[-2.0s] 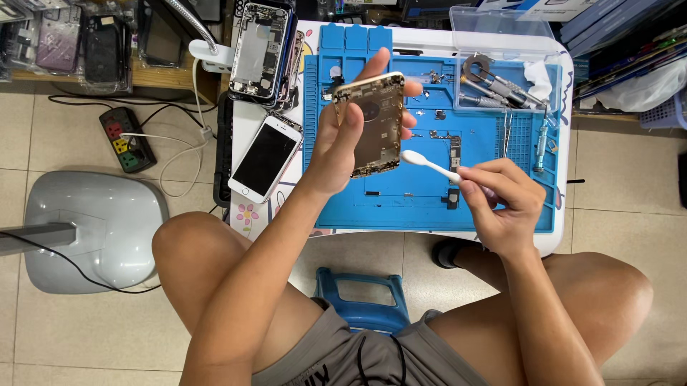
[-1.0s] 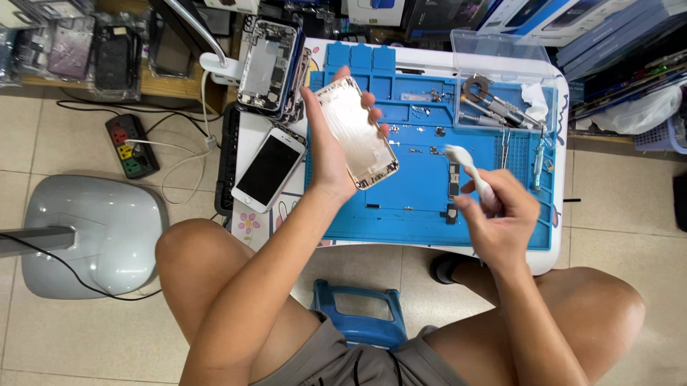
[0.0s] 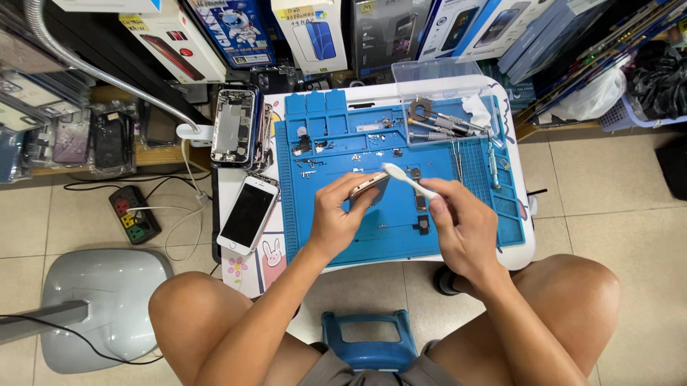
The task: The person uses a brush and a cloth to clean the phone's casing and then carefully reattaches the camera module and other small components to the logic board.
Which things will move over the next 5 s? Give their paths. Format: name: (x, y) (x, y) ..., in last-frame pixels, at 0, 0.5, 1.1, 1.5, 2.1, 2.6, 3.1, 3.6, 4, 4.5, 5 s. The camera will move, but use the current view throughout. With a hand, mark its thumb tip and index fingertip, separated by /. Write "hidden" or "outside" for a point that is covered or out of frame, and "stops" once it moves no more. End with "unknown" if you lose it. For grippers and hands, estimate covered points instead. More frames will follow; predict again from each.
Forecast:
white and pink toothbrush: (427, 193) (421, 201) (419, 204) (416, 206) (426, 197) (441, 185) (432, 197) (430, 194) (441, 189) (414, 206) (440, 190)
right hand: (436, 194)/(423, 179) (425, 204)/(414, 198) (423, 209)/(418, 200) (415, 213)/(412, 200) (428, 204)/(425, 192) (447, 188)/(447, 177) (436, 204)/(430, 192) (432, 200)/(429, 191) (444, 193)/(441, 185) (416, 211)/(411, 201) (442, 194)/(439, 183)

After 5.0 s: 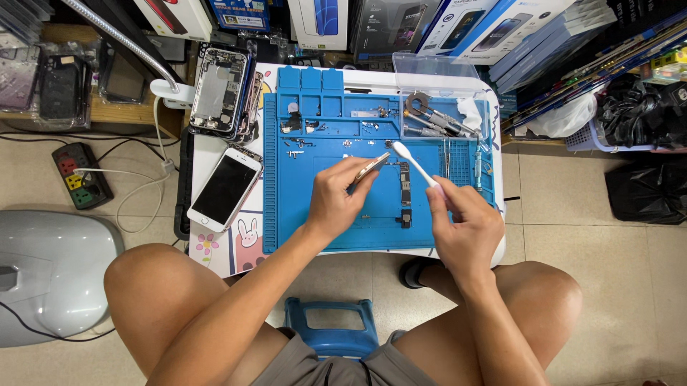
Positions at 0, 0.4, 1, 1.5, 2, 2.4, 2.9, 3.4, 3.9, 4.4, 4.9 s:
gold phone back casing: (369, 169) (370, 174) (370, 172) (357, 185) (367, 185) (407, 204) (388, 214) (364, 190) (367, 192) (363, 190) (370, 195)
white and pink toothbrush: (433, 183) (426, 184) (449, 177) (420, 201) (421, 194) (445, 184) (427, 187) (420, 178) (400, 177) (409, 176) (414, 181)
left hand: (376, 170)/(382, 163) (377, 173)/(385, 166) (377, 173)/(386, 169) (363, 184)/(361, 188) (362, 193)/(359, 203) (416, 240)/(413, 250) (390, 200)/(391, 172) (338, 164)/(388, 172) (341, 165)/(391, 182) (342, 162)/(385, 175) (351, 168)/(393, 180)
right hand: (435, 188)/(432, 176) (429, 188)/(424, 180) (448, 181)/(443, 172) (417, 203)/(413, 188) (416, 199)/(411, 188) (422, 198)/(420, 188) (401, 200)/(416, 185) (421, 180)/(421, 174) (402, 179)/(403, 172) (413, 179)/(414, 173) (417, 184)/(418, 178)

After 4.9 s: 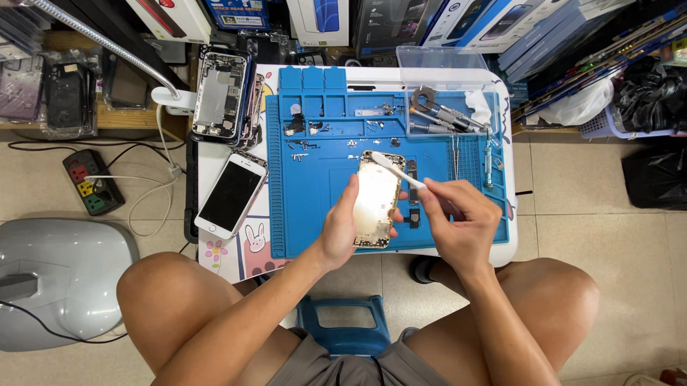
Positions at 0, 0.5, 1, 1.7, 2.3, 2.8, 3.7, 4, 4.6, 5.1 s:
gold phone back casing: (376, 200) (370, 191) (368, 191) (382, 205) (379, 204) (377, 208) (387, 194) (372, 197) (382, 210) (393, 221)
white and pink toothbrush: (421, 186) (444, 181) (466, 178) (438, 197) (462, 188) (453, 192) (485, 106) (467, 115) stops
white cleaning cloth: (478, 106) (478, 106) (478, 106) (478, 106) (478, 106) (478, 106) (478, 106) (478, 106) (463, 126) (410, 185)
left hand: (355, 173)/(399, 184) (345, 163)/(394, 178) (344, 164)/(396, 178) (360, 185)/(390, 189) (358, 183)/(394, 185) (352, 178)/(404, 194) (396, 192)/(401, 169) (382, 193)/(389, 176) (390, 209)/(393, 195) (411, 218)/(415, 212)
right hand: (424, 188)/(424, 182) (444, 183)/(445, 180) (470, 182)/(466, 175) (449, 194)/(426, 205) (471, 186)/(447, 190) (462, 186)/(439, 192) (480, 119)/(481, 104) (480, 108)/(483, 105) (482, 128)/(476, 129) (424, 201)/(408, 195)

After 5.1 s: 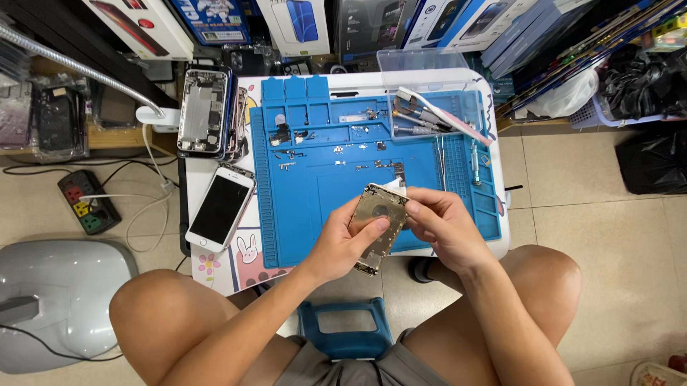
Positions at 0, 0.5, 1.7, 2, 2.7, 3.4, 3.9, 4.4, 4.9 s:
gold phone back casing: (376, 227) (365, 225) (358, 227) (363, 226) (357, 225) (362, 230) (361, 230) (343, 216) (346, 219)
white cleaning cloth: (394, 189) (400, 193) (400, 189) (403, 190) (400, 190) (402, 195) (401, 193) (379, 188) (388, 199)
left hand: (393, 223)/(397, 216) (387, 231)/(390, 225) (388, 224)/(393, 222) (391, 225)/(393, 225) (389, 226)/(393, 224) (386, 231)/(390, 230) (381, 225)/(385, 229) (368, 211)/(368, 214) (371, 216)/(369, 220)
right hand: (408, 205)/(392, 199) (406, 207)/(395, 204) (404, 202)/(401, 207) (403, 203)/(405, 209) (402, 204)/(404, 212) (401, 210)/(400, 207) (395, 206)/(397, 204) (387, 200)/(387, 192) (392, 201)/(390, 204)

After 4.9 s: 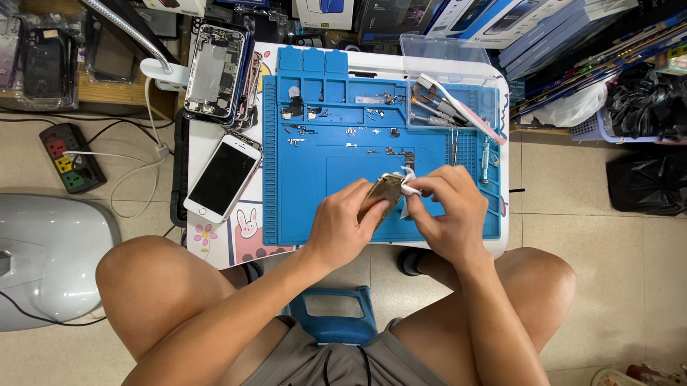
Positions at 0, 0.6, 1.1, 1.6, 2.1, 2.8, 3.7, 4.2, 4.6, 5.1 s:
gold phone back casing: (382, 195) (381, 207) (371, 192) (358, 180) (371, 183) (362, 196) stops
white cleaning cloth: (406, 184) (432, 186) (417, 192) (470, 173) (468, 176) (408, 196) (407, 199) (402, 197) (403, 194) (392, 188)
left hand: (385, 201)/(382, 204) (397, 196)/(396, 201) (392, 182)/(385, 189) (370, 173)/(379, 161) (382, 172)/(383, 168) (401, 204)/(403, 199) (380, 190)/(394, 189) (368, 188)/(388, 191) (367, 187)/(389, 180) (365, 183)/(380, 171)
right hand: (409, 187)/(407, 190) (461, 175)/(442, 179) (449, 177)/(435, 185) (483, 161)/(487, 161) (496, 158)/(489, 161) (419, 187)/(417, 184) (426, 191)/(427, 205) (431, 194)/(458, 180) (428, 191)/(450, 170) (424, 183)/(429, 171)

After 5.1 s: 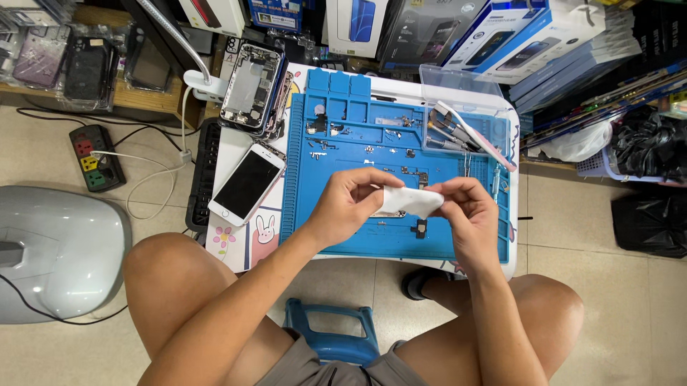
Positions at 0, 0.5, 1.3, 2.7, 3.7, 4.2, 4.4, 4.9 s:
white cleaning cloth: (410, 202) (398, 206) (408, 193) (395, 196) (402, 181) stops
left hand: (385, 195)/(401, 184) (386, 190)/(405, 185) (394, 181)/(397, 165) (378, 188)/(374, 175) (391, 186)/(397, 169) (404, 199)/(409, 177) (398, 197)/(414, 181) (397, 197)/(413, 186)
right hand: (440, 199)/(445, 188) (416, 207)/(403, 180) (427, 202)/(423, 191) (430, 187)/(413, 177) (426, 223)/(421, 171) (427, 225)/(422, 169) (441, 223)/(427, 164) (439, 229)/(428, 169)

